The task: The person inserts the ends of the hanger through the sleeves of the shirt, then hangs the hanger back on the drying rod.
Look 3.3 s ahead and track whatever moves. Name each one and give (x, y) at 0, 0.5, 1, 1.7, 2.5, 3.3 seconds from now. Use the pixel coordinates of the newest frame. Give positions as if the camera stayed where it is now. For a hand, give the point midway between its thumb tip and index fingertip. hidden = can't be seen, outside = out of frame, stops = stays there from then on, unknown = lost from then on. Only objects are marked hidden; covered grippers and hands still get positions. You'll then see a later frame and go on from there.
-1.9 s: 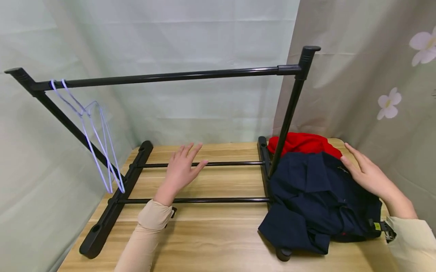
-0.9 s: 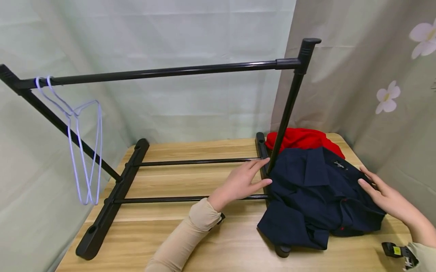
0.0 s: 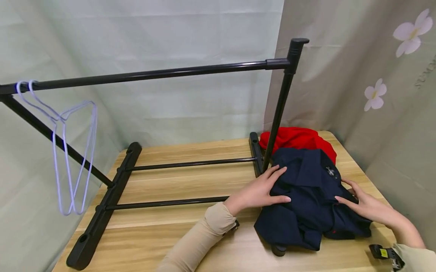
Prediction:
navy blue shirt: (310, 196) (308, 205) (309, 207) (316, 204) (300, 181) (261, 139)
left hand: (281, 184) (290, 192) (295, 196) (301, 191) (284, 172) (239, 138)
right hand: (333, 189) (318, 190) (309, 196) (315, 191) (296, 167) (258, 132)

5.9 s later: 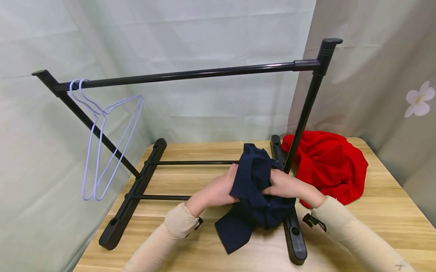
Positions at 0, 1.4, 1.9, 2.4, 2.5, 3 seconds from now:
navy blue shirt: (255, 195) (252, 196) (249, 198) (249, 197) (249, 197) (252, 172)
left hand: (238, 182) (221, 188) (229, 197) (229, 194) (229, 191) (224, 167)
right hand: (250, 182) (268, 193) (263, 200) (266, 193) (267, 189) (277, 167)

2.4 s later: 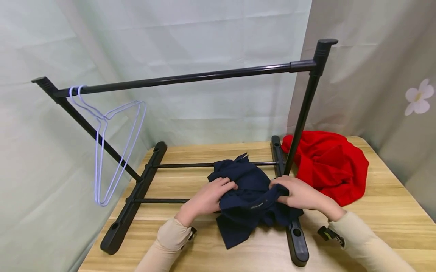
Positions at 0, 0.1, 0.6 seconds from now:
navy blue shirt: (249, 199) (249, 198) (251, 173)
left hand: (229, 196) (229, 193) (223, 169)
right hand: (266, 195) (268, 190) (276, 168)

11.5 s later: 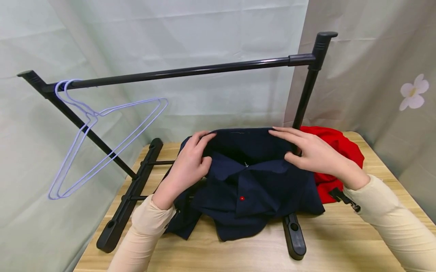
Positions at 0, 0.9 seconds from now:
left hand: (203, 144) (215, 148)

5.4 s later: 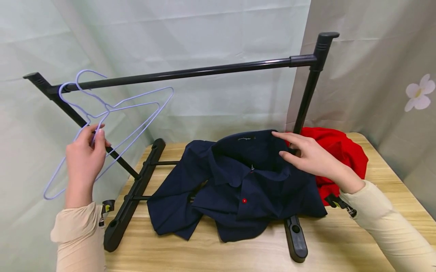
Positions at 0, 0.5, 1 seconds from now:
light purple wire hanger: (119, 123) (126, 123) (136, 127)
left hand: (94, 129) (100, 129) (111, 138)

